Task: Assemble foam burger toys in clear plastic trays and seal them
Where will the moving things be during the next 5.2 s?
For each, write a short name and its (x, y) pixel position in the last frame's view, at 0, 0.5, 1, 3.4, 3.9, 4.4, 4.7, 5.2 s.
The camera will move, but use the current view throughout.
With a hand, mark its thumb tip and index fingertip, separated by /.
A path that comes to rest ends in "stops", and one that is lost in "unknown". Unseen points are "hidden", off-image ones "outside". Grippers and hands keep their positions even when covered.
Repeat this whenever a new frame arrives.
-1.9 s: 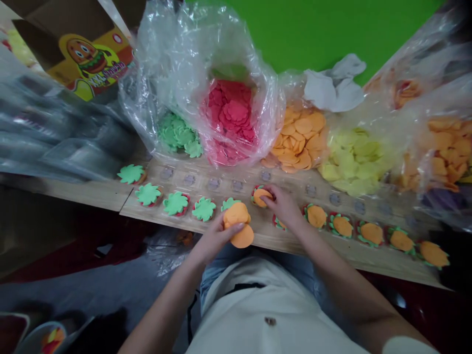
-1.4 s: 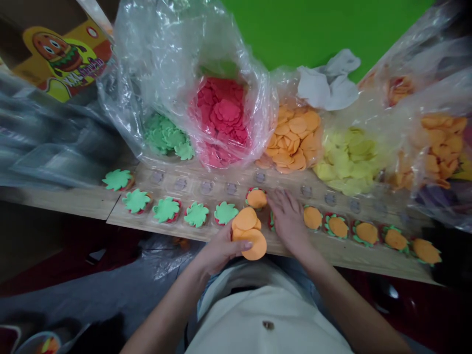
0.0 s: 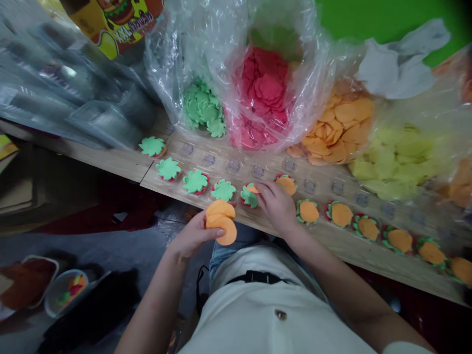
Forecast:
bunch of orange foam discs: (221, 222) (226, 212) (213, 207) (207, 204) (211, 205) (197, 206) (209, 206) (207, 203)
orange foam disc: hidden hidden (232, 209) (218, 189) stops
left hand: (226, 233)/(231, 206) (216, 210)/(227, 202) (215, 209)/(213, 196) (204, 214)/(199, 196) (200, 209)/(207, 198) (188, 207)/(197, 197) (202, 220)/(204, 201) (200, 217)/(198, 198)
right hand: (260, 194)/(254, 187) (272, 212)/(264, 195) (235, 209)/(237, 199) (206, 218)/(208, 195) (227, 198)/(221, 194) (237, 189)/(227, 192) (214, 196)/(210, 196) (211, 204)/(213, 195)

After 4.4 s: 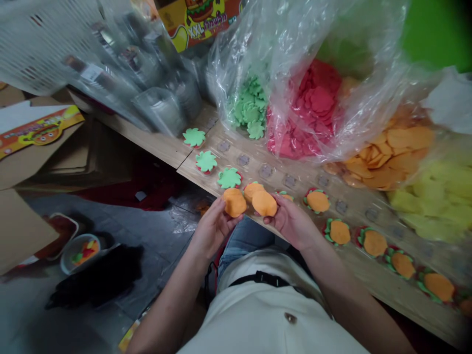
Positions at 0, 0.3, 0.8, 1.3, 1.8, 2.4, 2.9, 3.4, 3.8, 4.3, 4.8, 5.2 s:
bunch of orange foam discs: (235, 203) (252, 205) (249, 202) (253, 203) (240, 208) (243, 204) (234, 213) (234, 212) (236, 216) (233, 217) (232, 228) (232, 227)
orange foam disc: (264, 203) hidden hidden hidden hidden hidden (244, 214) (245, 204) (246, 207) (247, 211) (225, 215) (225, 213)
left hand: (227, 201)/(234, 193) (242, 217)/(245, 199) (239, 214)/(238, 195) (232, 203)/(239, 199) (223, 200)/(238, 194) (227, 204)/(229, 190) (207, 201)/(229, 192) (207, 205)/(229, 194) (208, 209)/(231, 198) (209, 211)/(229, 200) (227, 224)/(225, 207) (223, 221)/(223, 208)
right hand: (277, 194)/(264, 195) (256, 197)/(249, 195) (249, 204)/(251, 195) (262, 202)/(264, 192) (250, 225)/(240, 220) (245, 209)/(247, 202) (239, 224)/(239, 205) (253, 219)/(240, 199) (242, 241)/(237, 216) (255, 208)/(248, 209) (231, 226)/(232, 208) (239, 216)/(233, 209)

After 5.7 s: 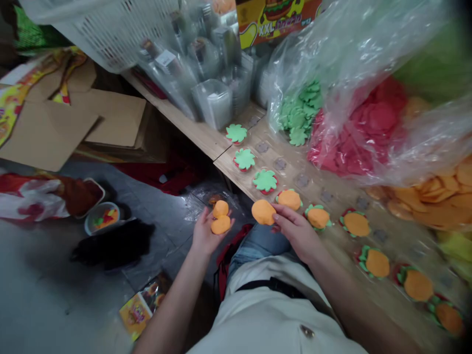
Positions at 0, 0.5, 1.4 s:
bunch of orange foam discs: (221, 217) (218, 203) (218, 203)
orange foam disc: (263, 211) (269, 214) (275, 205)
right hand: (276, 216)/(270, 206) (279, 216)/(273, 207) (285, 204)/(279, 203)

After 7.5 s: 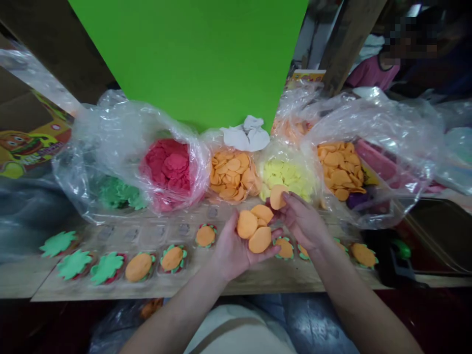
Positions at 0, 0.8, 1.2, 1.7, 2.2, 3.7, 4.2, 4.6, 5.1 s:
bunch of orange foam discs: (255, 227) (129, 280) outside outside (26, 339) outside outside outside (48, 264)
orange foam disc: (278, 197) (163, 247) (125, 260) (103, 273) hidden (54, 283) stops
orange foam disc: hidden hidden hidden hidden (23, 317) (58, 275) stops
orange foam disc: hidden hidden hidden hidden hidden (43, 245) (34, 255) stops
left hand: (237, 211)/(265, 213) (120, 263)/(147, 252) (10, 348)/(57, 312) (12, 344)/(61, 314) outside/(64, 312) outside/(14, 318) outside outside/(5, 281) (30, 264)/(46, 242)
right hand: (283, 195)/(276, 198) (168, 242)/(166, 240) (118, 258)/(126, 249) (105, 263)/(107, 255) (25, 306)/(41, 303) (47, 244)/(52, 244) (69, 239)/(60, 235) (75, 243)/(60, 237) (67, 266)/(86, 255)

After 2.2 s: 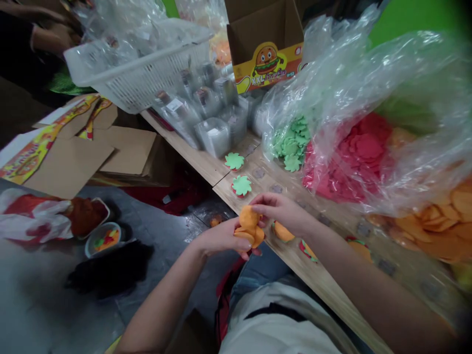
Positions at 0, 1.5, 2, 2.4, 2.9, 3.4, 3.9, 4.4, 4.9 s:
bunch of orange foam discs: (249, 233) (216, 214) (203, 203) (209, 181) (273, 188) (458, 304) outside outside outside
orange foam disc: (249, 215) (238, 186) (238, 186) (238, 186) (238, 186) (238, 186) hidden hidden hidden
orange foam disc: hidden (242, 159) (230, 160) (230, 160) (230, 160) hidden hidden hidden hidden
orange foam disc: hidden hidden hidden hidden (285, 195) (378, 268) outside outside outside
left hand: (253, 244)/(263, 231) (214, 208)/(219, 197) (209, 198)/(210, 186) (209, 171)/(214, 166) (266, 180)/(274, 168) (454, 276)/(470, 295) outside outside outside
right hand: (252, 209)/(250, 209) (244, 159)/(243, 160) (248, 162)/(242, 154) (247, 167)/(240, 155) (290, 203)/(291, 198) outside outside outside outside

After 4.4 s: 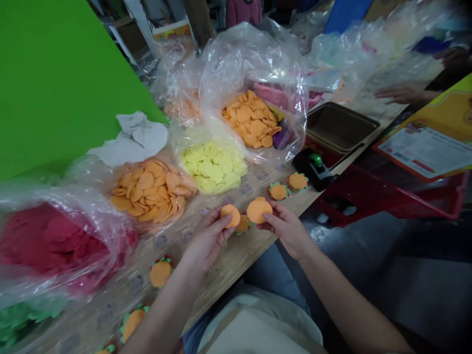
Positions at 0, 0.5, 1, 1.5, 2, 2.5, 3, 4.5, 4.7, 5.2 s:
bunch of orange foam discs: (230, 215) (255, 207) (250, 210) (249, 213) (256, 239) (245, 186) (261, 161) (203, 301) (183, 333) outside
orange foam disc: (259, 210) (279, 199) (272, 205) (274, 211) hidden hidden hidden (267, 243) (229, 289) (197, 341)
left hand: (229, 217)/(230, 205) (245, 205)/(251, 194) (246, 216)/(247, 196) (250, 229)/(246, 198) (257, 241)/(255, 228) (239, 184)/(243, 181) (258, 157)/(259, 157) (205, 318)/(200, 292) (191, 351)/(180, 322) outside
right hand: (267, 214)/(264, 205) (290, 193)/(282, 191) (287, 203)/(279, 198) (287, 209)/(280, 202) (261, 233)/(256, 221) (305, 221)/(297, 216) (309, 211)/(301, 208) (270, 242)/(265, 236) (234, 287)/(230, 279) (199, 339)/(198, 331)

